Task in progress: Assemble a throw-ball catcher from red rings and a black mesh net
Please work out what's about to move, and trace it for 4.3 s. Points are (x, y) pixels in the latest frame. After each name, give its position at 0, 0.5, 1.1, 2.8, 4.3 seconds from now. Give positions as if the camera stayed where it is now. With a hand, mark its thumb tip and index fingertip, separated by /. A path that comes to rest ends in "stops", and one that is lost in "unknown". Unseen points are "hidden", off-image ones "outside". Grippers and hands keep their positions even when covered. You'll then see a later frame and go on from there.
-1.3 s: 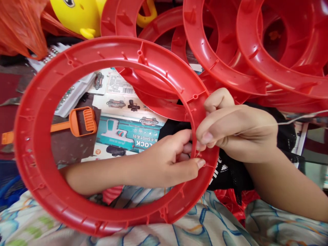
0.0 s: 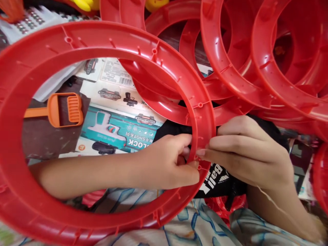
red plastic ring: (100, 133) (107, 127) (103, 127) (97, 128) (96, 140)
thin copper light wire: (261, 191) (252, 191) (259, 195) (225, 196) (275, 170)
left hand: (197, 169)/(203, 162) (201, 173)/(207, 162) (189, 176)/(203, 152) (189, 174)/(200, 149) (190, 179)/(205, 146)
right hand: (203, 151)/(202, 151) (204, 144)/(207, 144) (204, 146)/(205, 154) (212, 164)/(199, 163) (205, 145)/(204, 150)

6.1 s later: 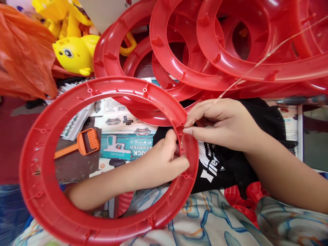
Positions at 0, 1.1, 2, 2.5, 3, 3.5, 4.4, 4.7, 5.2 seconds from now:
red plastic ring: hidden (133, 166) (121, 156) (121, 158) (115, 153) (113, 151) (115, 149) (113, 154) (116, 152)
thin copper light wire: (243, 77) (274, 96) (251, 80) (242, 112) (236, 124) (229, 133) (229, 128) (235, 120) (227, 85)
right hand: (185, 129)/(186, 129) (195, 132)/(193, 137) (189, 131)/(190, 135) (190, 138)/(192, 139) (187, 136)/(190, 143) (187, 136)/(189, 143) (187, 135)/(192, 140) (187, 135)/(191, 140) (182, 129)/(184, 128)

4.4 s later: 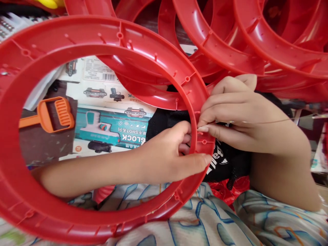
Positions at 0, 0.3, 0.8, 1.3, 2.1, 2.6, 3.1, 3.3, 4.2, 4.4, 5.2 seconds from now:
red plastic ring: (100, 130) (96, 136) (101, 135) (105, 143) (91, 147) (112, 147) (118, 149) (121, 150) (112, 152) (111, 150) (123, 162)
thin copper light wire: (261, 122) (278, 113) (292, 56) (307, 41) outside (326, 78) (313, 79) (319, 76) (286, 70) (298, 76) (304, 103)
left hand: (212, 156)/(203, 136) (204, 137)/(200, 126) (202, 144)/(199, 135) (216, 144)/(206, 129) (205, 143)/(203, 131) (218, 150)/(205, 135) (221, 145)/(211, 142) (216, 139)/(210, 144) (207, 142)/(209, 142) (207, 143)/(209, 140) (215, 147)/(208, 133)
right hand: (199, 124)/(202, 131) (200, 124)/(202, 131) (198, 115)/(199, 115) (199, 112)/(198, 115) (213, 119)/(214, 120) (211, 119)/(211, 126) (215, 122)/(212, 129) (217, 124)/(211, 130) (200, 119)/(202, 123) (203, 121)/(204, 123) (207, 125)/(203, 127)

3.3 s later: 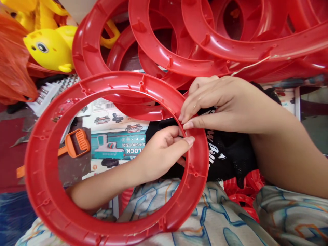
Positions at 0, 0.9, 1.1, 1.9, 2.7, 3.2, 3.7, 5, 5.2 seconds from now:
red plastic ring: (116, 159) (112, 163) (111, 161) (120, 169) (115, 166) (115, 166) (124, 166) (119, 165) (118, 168)
thin copper light wire: (241, 70) (224, 70) (231, 72) (246, 91) (237, 113) (238, 111) (242, 131) (246, 100) (249, 105)
left hand: (198, 136)/(195, 141) (192, 140)/(194, 140) (193, 141)/(194, 138) (195, 143)/(190, 132) (188, 150)/(190, 132) (191, 156)/(192, 141) (191, 140)/(190, 144) (194, 150)/(196, 149) (192, 141)/(187, 134)
right hand: (185, 123)/(186, 129) (177, 122)/(180, 125) (178, 123)/(181, 125) (183, 126)/(180, 128) (184, 130)/(180, 133) (176, 130)/(178, 134) (180, 129)/(183, 137) (174, 120)/(174, 125) (173, 121)/(172, 125)

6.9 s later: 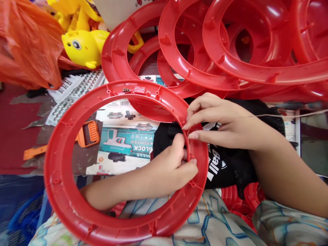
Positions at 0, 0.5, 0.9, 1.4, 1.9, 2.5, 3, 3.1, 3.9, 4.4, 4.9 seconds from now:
red plastic ring: (126, 162) (129, 163) (134, 162) (127, 156) (122, 152) (116, 152) (114, 152) (113, 152) (111, 154) (111, 155) (112, 149)
thin copper light wire: (256, 115) (257, 121) (255, 130) (246, 157) (230, 149) (221, 168) (223, 165) (216, 165) (216, 165) (216, 167) (211, 172)
left hand: (197, 160)/(195, 145) (201, 168)/(193, 152) (195, 157)/(193, 144) (191, 153)/(194, 145) (191, 161)/(194, 155) (193, 154)/(200, 150) (190, 156)/(192, 154) (191, 155)/(193, 153) (187, 161)/(191, 159) (184, 149)/(194, 153) (187, 158)/(195, 151)
right hand: (190, 134)/(186, 132) (189, 139)/(191, 140) (189, 140)/(191, 142) (188, 135)/(188, 140) (185, 141)/(186, 149) (189, 137)/(186, 139) (185, 143)/(183, 142) (185, 146)/(182, 143) (186, 145)/(186, 149) (184, 141)/(186, 145) (186, 144)/(182, 148)

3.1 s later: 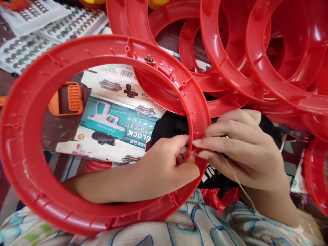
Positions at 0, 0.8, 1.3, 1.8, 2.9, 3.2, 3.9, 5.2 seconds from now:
red plastic ring: (106, 135) (101, 136) (102, 138) (105, 130) (98, 130) (89, 126) (82, 129) (83, 126)
thin copper light wire: (238, 182) (237, 180) (237, 183) (227, 186) (218, 199) (210, 198) (204, 194) (207, 193)
left hand: (199, 159)/(200, 156) (195, 164)/(197, 162) (198, 152)/(205, 158) (197, 162)/(206, 156) (180, 172)/(179, 175) (180, 174)/(173, 175) (173, 166)/(169, 173) (173, 173)/(171, 173)
right hand: (199, 149)/(197, 145) (198, 147)/(199, 153) (198, 143)/(201, 148) (197, 146)/(195, 150) (191, 158)/(191, 160) (189, 164)/(194, 172) (184, 160)/(186, 165) (180, 163)/(177, 160)

